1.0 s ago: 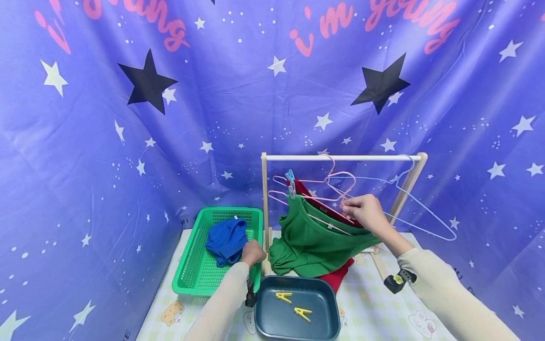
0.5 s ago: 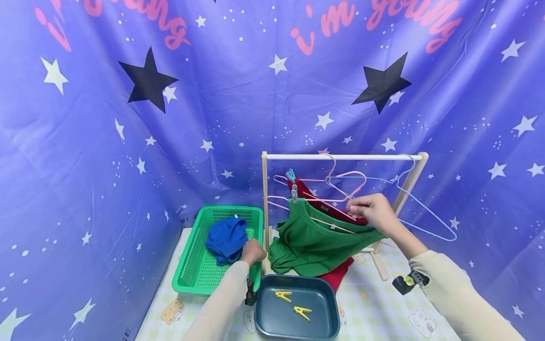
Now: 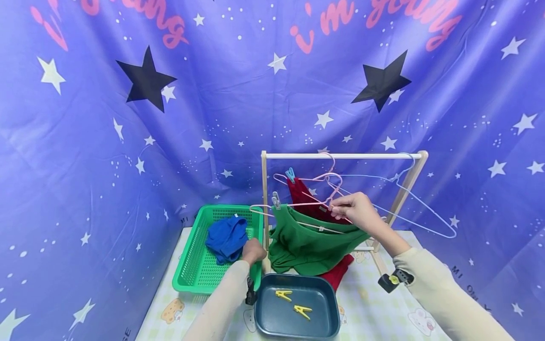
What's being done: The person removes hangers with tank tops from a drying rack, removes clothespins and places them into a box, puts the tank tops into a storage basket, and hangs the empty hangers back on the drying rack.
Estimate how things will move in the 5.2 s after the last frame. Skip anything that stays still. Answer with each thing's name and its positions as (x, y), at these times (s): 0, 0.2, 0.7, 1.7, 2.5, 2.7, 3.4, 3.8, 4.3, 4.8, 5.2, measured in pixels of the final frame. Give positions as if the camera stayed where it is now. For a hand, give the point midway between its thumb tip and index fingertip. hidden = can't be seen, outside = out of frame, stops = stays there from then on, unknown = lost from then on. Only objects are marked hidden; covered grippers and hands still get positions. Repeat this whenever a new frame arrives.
pink wire hanger: (326, 210) (323, 211) (316, 214) (303, 220) stops
green tank top: (312, 245) (311, 245) (308, 249) (303, 253) stops
gray clothespin: (276, 200) (273, 202) (267, 205) (258, 216) (258, 219) stops
left hand: (268, 254) (267, 254) (267, 254) (269, 253) (268, 255) (268, 257) (260, 239) (258, 212) (262, 214) stops
right hand: (339, 209) (334, 210) (328, 214) (316, 218) stops

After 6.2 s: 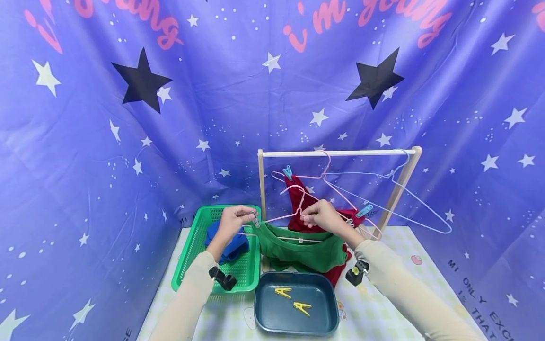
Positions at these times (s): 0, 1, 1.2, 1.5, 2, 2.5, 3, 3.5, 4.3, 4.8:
gray clothespin: (256, 221) (253, 220) (255, 221) (259, 225) (268, 236) (283, 253) hidden hidden hidden hidden
left hand: (262, 214) (260, 211) (262, 212) (266, 216) (277, 228) (295, 248) (311, 267) (315, 280) (326, 292) (326, 298)

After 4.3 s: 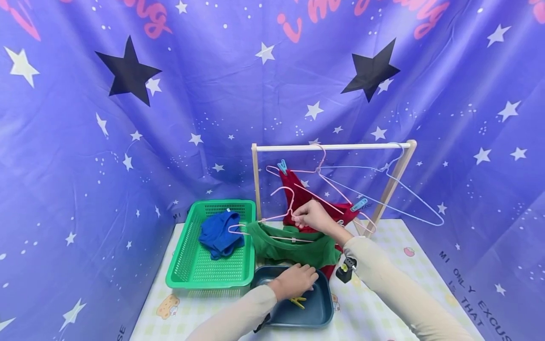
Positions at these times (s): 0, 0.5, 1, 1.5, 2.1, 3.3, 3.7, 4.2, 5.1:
pink wire hanger: (290, 222) (289, 222) (288, 223) (288, 223) (286, 236) (276, 239) stops
green tank top: (295, 249) (294, 249) (293, 249) (293, 250) (290, 256) (269, 242) (269, 245) (270, 247) (270, 249)
gray clothespin: (341, 224) (339, 224) (338, 224) (338, 225) (329, 248) (310, 267) (312, 271) stops
left hand: (321, 286) (321, 291) (317, 295) (315, 295) (313, 295) (314, 263) (326, 269) stops
right hand: (300, 219) (299, 220) (298, 220) (298, 221) (296, 237) (282, 235) (281, 237) (282, 240) (281, 244)

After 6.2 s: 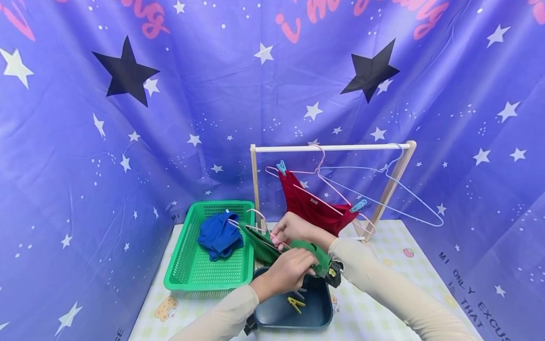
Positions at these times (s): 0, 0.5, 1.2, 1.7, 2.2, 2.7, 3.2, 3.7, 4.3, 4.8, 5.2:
pink wire hanger: (272, 242) (273, 241) (275, 239) (278, 236) (280, 234) (280, 232) (281, 230) (281, 229) (280, 229) (276, 228) (272, 227)
green tank top: (269, 252) (271, 251) (276, 251) (285, 247) (288, 253) (289, 253) (289, 253) (289, 252) (289, 252) stops
left hand: (323, 266) (320, 264) (322, 265) (318, 268) (324, 282) (327, 295) (326, 308) (324, 312) stops
right hand: (279, 243) (282, 243) (284, 241) (288, 237) (290, 234) (290, 233) (290, 231) (291, 230) (290, 228) (286, 227) (284, 226)

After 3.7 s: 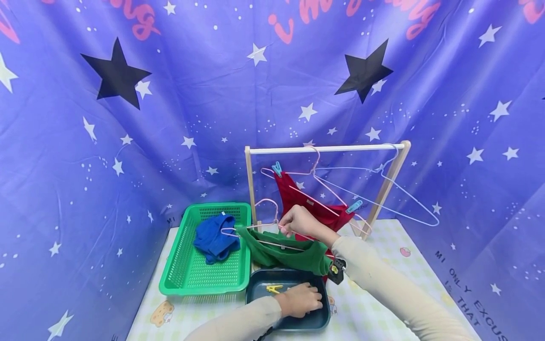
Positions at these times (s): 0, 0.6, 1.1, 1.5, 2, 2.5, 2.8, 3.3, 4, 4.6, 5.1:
left hand: (322, 314) (320, 316) (320, 317) (321, 317) (322, 316) (318, 281) (302, 251) (267, 223) (252, 228) (249, 229) (241, 229)

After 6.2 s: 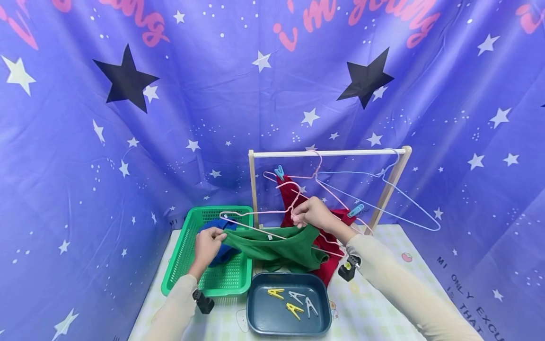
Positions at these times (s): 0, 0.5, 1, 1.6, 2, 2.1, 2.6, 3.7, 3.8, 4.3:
pink wire hanger: (285, 219) (276, 218) (267, 217) (262, 214) (260, 214) (259, 214) (254, 215) (273, 193) (277, 196) (288, 215)
green tank top: (279, 248) (281, 249) (290, 252) (299, 256) (301, 257) (301, 257) (300, 256) (296, 259) stops
left hand: (232, 234) (246, 236) (279, 241) (310, 251) (310, 251) (309, 251) (308, 252) (297, 257) (296, 256) (290, 249)
right hand: (299, 219) (286, 219) (277, 219) (272, 217) (270, 216) (270, 216) (265, 216) (284, 196) (288, 200) (301, 217)

